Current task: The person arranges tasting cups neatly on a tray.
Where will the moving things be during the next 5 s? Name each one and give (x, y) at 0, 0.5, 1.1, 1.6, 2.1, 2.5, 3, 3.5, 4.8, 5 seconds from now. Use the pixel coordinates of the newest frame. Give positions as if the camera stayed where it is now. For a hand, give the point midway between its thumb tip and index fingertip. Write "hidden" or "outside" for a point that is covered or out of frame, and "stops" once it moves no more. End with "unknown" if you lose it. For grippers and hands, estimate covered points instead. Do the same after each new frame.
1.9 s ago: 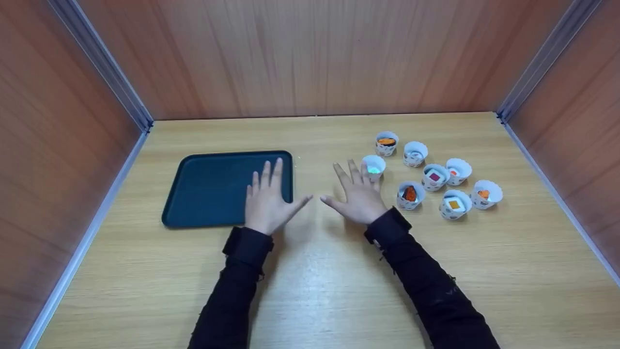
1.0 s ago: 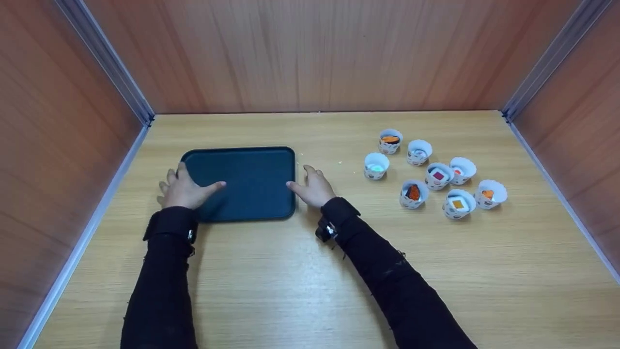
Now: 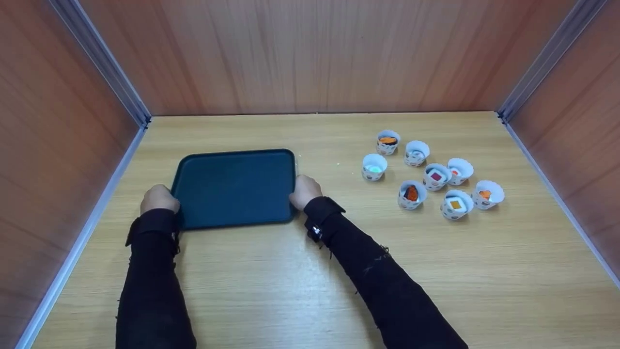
dark teal rectangular tray: (233, 189) (244, 194) (266, 202) (286, 210) (305, 220) (325, 226) (335, 229) stops
left hand: (167, 205) (170, 206) (196, 203) (216, 207) (235, 214) (253, 220) (263, 223) stops
right hand: (290, 192) (301, 194) (323, 203) (345, 213) (366, 224) (385, 231) (396, 234) (408, 214) (449, 197) (448, 200)

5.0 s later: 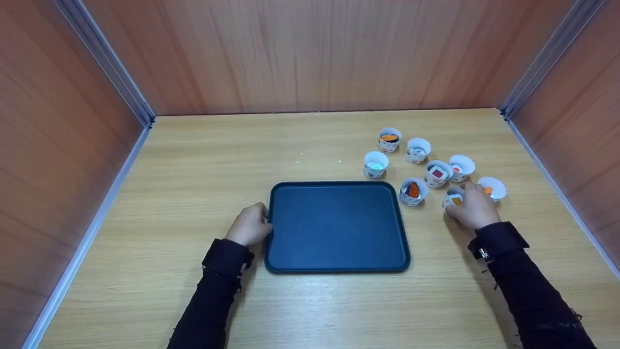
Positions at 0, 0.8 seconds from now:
paper cup with yellow and white square piece: (457, 202) (426, 174)
right hand: (450, 197) (415, 171)

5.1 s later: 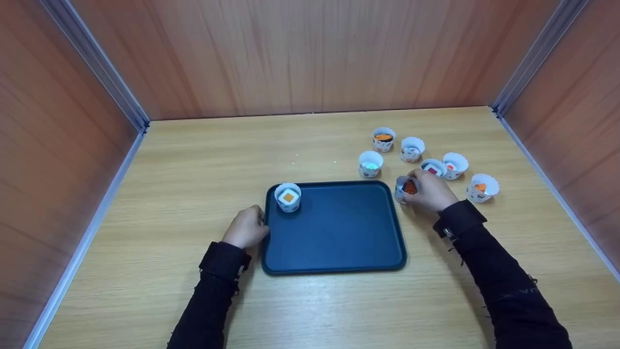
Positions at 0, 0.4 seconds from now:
paper cup with reddish-brown food: (408, 189) (397, 176)
right hand: (402, 186) (390, 176)

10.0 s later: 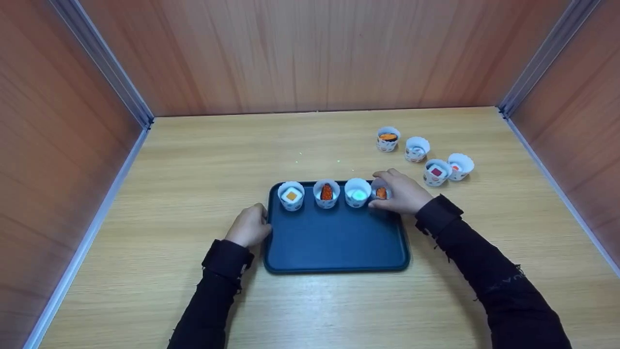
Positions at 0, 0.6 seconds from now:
right hand: (368, 190) (401, 168)

